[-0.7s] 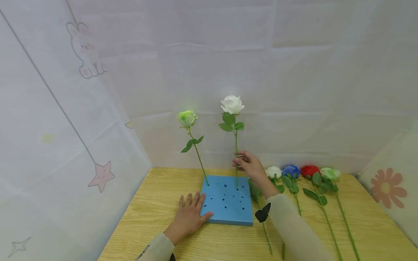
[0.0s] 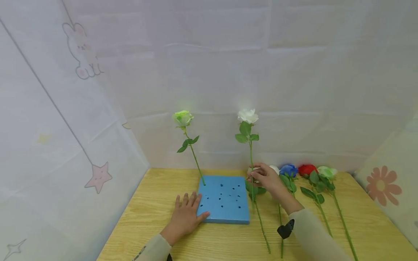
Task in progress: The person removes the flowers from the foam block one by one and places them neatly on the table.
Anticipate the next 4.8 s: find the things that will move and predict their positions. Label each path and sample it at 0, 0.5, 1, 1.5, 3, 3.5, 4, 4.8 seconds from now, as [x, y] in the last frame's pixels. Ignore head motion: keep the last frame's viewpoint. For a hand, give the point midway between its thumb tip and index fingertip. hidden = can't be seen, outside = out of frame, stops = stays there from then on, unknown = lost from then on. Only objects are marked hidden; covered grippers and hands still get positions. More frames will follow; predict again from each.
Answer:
white rose: [251, 148] [253, 161] [252, 173] [252, 183] [248, 203] [246, 191] stops
blue foam block with holes: [223, 199] [220, 199] [217, 199] [216, 199] [212, 199] stops
right hand: [246, 169] [250, 182] [249, 192] [248, 201] [244, 214] [244, 209] [232, 196] [207, 176]

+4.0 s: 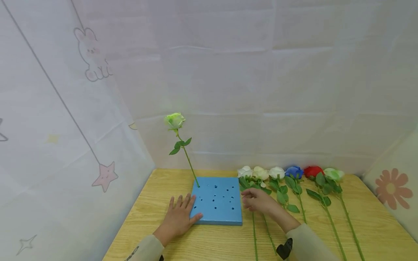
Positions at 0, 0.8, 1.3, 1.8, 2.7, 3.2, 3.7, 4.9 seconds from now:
light green rose: [184, 146] [184, 146] [184, 146] [184, 146] [186, 142] [187, 142] [185, 140] [195, 134]
right hand: [237, 197] [211, 177] [200, 167] [192, 164] [185, 167] [184, 169] [183, 168] [189, 163]

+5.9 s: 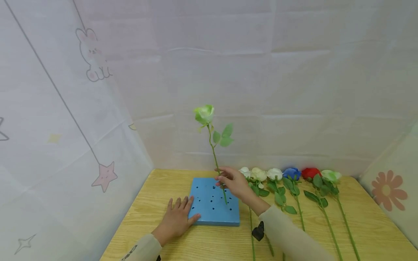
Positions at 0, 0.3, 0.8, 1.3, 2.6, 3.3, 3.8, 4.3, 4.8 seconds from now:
light green rose: [213, 146] [225, 150] [240, 155] [254, 161] [292, 171] [315, 178] [336, 184] [352, 195] [362, 200]
right hand: [212, 173] [223, 176] [236, 182] [249, 186] [287, 194] [309, 198] [330, 205] [347, 211] [358, 217]

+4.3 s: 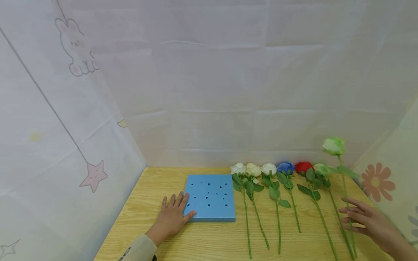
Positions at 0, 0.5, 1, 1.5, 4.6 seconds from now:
light green rose: [345, 188] [354, 193] [359, 196] [359, 199] [354, 202]
right hand: [339, 204] [350, 209] [357, 211] [358, 213] unknown

